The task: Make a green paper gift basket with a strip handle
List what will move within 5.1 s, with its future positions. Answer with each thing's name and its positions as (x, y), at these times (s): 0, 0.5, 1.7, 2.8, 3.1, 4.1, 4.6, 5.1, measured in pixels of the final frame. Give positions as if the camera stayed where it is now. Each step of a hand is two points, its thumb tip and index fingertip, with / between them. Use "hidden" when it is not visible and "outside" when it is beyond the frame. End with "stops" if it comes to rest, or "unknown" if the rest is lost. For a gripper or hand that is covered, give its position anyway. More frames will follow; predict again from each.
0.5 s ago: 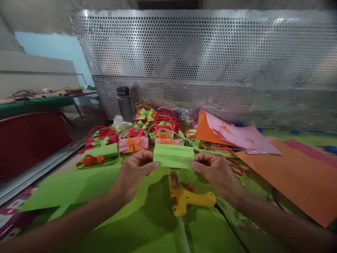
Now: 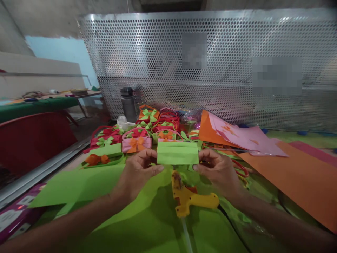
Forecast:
left hand: (164, 168)/(158, 159) (163, 165)/(156, 162) (160, 150)/(153, 152) (164, 162)/(155, 160) (163, 161)/(155, 162) (171, 164)/(176, 169) (159, 149)/(172, 149) (160, 150)/(170, 149)
right hand: (193, 167)/(196, 161) (192, 166)/(198, 166) (201, 160)/(194, 155) (196, 165)/(202, 162) (196, 162)/(203, 164) (200, 164)/(203, 172) (199, 172)/(196, 181) (195, 171)/(193, 180)

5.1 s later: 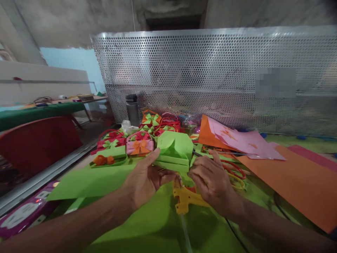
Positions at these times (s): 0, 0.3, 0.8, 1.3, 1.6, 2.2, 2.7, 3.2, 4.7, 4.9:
green paper basket with strip handle: (174, 151) (173, 148) (178, 153) (177, 161) (175, 157) (177, 161) (181, 169) (184, 174) (180, 162) (180, 163)
left hand: (162, 151)/(171, 150) (158, 148)/(165, 147) (163, 151)/(168, 148) (167, 164)/(164, 147) (165, 162)/(159, 148) (176, 170)/(167, 151) (183, 184)/(180, 160) (190, 192)/(182, 164) (177, 171)/(169, 158) (175, 171)/(166, 159)
right hand: (193, 171)/(191, 179) (194, 168)/(194, 171) (191, 165)/(191, 175) (192, 171)/(182, 166) (191, 167)/(186, 152) (187, 199)/(177, 173) (178, 223)/(174, 184) (178, 224)/(174, 198) (188, 190)/(178, 172) (200, 163)/(196, 146)

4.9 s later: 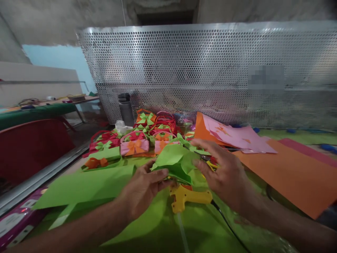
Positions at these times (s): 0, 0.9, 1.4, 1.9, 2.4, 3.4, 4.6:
green paper basket with strip handle: (175, 162) (173, 171) (172, 172) (173, 172) (173, 171) (175, 170) (184, 165)
left hand: (170, 171)/(161, 159) (177, 179)/(169, 165) (171, 167)/(171, 166) (169, 167)/(176, 168) (172, 172)/(169, 166) (174, 176)/(170, 162) (175, 173)/(174, 167)
right hand: (195, 161)/(189, 145) (190, 178)/(180, 173) (184, 184)/(175, 166) (190, 181)/(176, 166) (189, 183)/(173, 169) (184, 177)/(184, 182) (192, 163)/(190, 155)

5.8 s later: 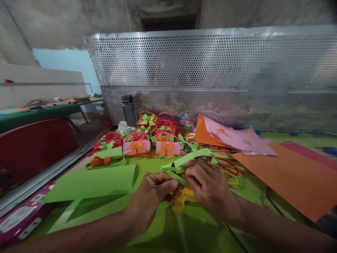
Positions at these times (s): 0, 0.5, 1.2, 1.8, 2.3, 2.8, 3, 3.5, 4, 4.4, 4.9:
green paper basket with strip handle: (182, 169) (181, 170) (180, 176) (176, 167) (176, 166) (175, 166) (175, 166) (175, 167) (173, 169) stops
left hand: (181, 182)/(179, 189) (177, 177)/(173, 158) (181, 174)/(183, 175) (167, 161)/(165, 162) (166, 162)/(166, 161) (170, 162)/(171, 164) (170, 163)/(170, 165) (171, 166)/(173, 164) (170, 166)/(170, 166) (168, 163)/(172, 163) (169, 164)/(174, 167)
right hand: (188, 173)/(187, 180) (186, 171)/(186, 175) (185, 179)/(182, 184) (186, 170)/(185, 152) (188, 166)/(190, 138) (189, 167)/(188, 143) (191, 167)/(187, 155) (188, 169)/(178, 157) (186, 173)/(175, 167) (183, 177)/(175, 172) (187, 172)/(184, 178)

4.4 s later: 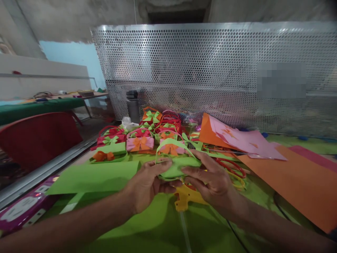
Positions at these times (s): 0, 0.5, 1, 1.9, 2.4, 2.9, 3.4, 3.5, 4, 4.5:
green paper basket with strip handle: (177, 168) (179, 168) (179, 169) (179, 173) (177, 174) (179, 176) (177, 162) (177, 162) (180, 163) (178, 176)
left hand: (173, 162)/(177, 162) (175, 163)/(179, 165) (174, 165)/(176, 165) (178, 168)/(181, 166) (177, 167)/(179, 166) (180, 173)/(181, 168) (170, 159)/(175, 155) (170, 160)/(174, 155) (177, 176)/(178, 158) (172, 159)/(188, 163)
right hand: (188, 176)/(181, 171) (193, 172)/(189, 178) (190, 179)/(186, 176) (190, 182)/(184, 183) (191, 191)/(182, 187) (189, 182)/(181, 174) (199, 160)/(200, 141) (194, 164)/(193, 147) (193, 166)/(190, 150) (190, 171)/(185, 155)

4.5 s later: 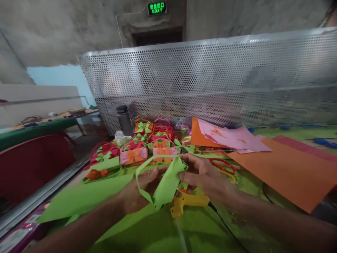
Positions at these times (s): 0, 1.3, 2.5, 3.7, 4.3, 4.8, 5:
green paper basket with strip handle: (168, 183) (167, 194) (170, 191) (172, 194) (172, 193) (168, 176) (161, 168)
left hand: (161, 167)/(178, 169) (175, 197)/(184, 176) (173, 186)/(177, 162) (174, 182)/(177, 169) (181, 181)/(183, 156) (177, 163)/(177, 146) (170, 153)/(168, 136)
right hand: (178, 176)/(174, 161) (179, 174)/(176, 175) (179, 184)/(176, 166) (183, 179)/(175, 162) (183, 178)/(173, 160) (184, 174)/(178, 155) (177, 177)/(180, 171)

